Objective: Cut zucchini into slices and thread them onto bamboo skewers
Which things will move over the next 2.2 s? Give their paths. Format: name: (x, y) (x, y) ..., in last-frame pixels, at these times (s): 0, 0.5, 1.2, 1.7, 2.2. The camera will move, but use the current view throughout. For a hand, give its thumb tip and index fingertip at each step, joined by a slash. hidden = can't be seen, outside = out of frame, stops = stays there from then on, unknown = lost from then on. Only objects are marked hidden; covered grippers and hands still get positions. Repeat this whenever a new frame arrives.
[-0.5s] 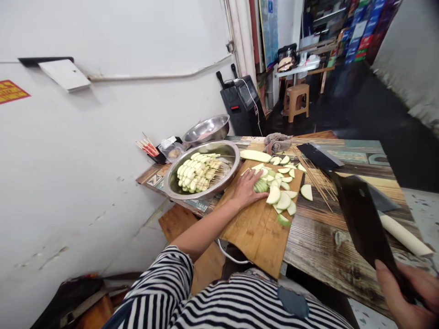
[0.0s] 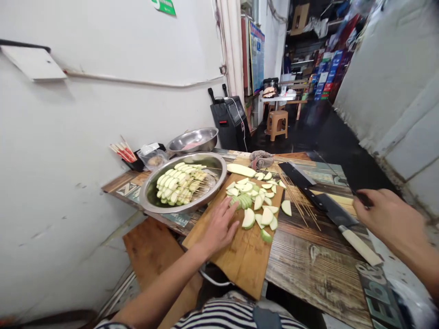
dark-bladed cleaver with dark handle: (340, 193) (324, 171) (313, 173) stops
left hand: (236, 221)/(239, 202) (229, 236)/(232, 217) (230, 239)/(236, 222) stops
right hand: (352, 193)/(356, 190) (328, 184)/(333, 179) (320, 182)/(325, 177) (304, 188)/(307, 184) (294, 202)/(299, 197)

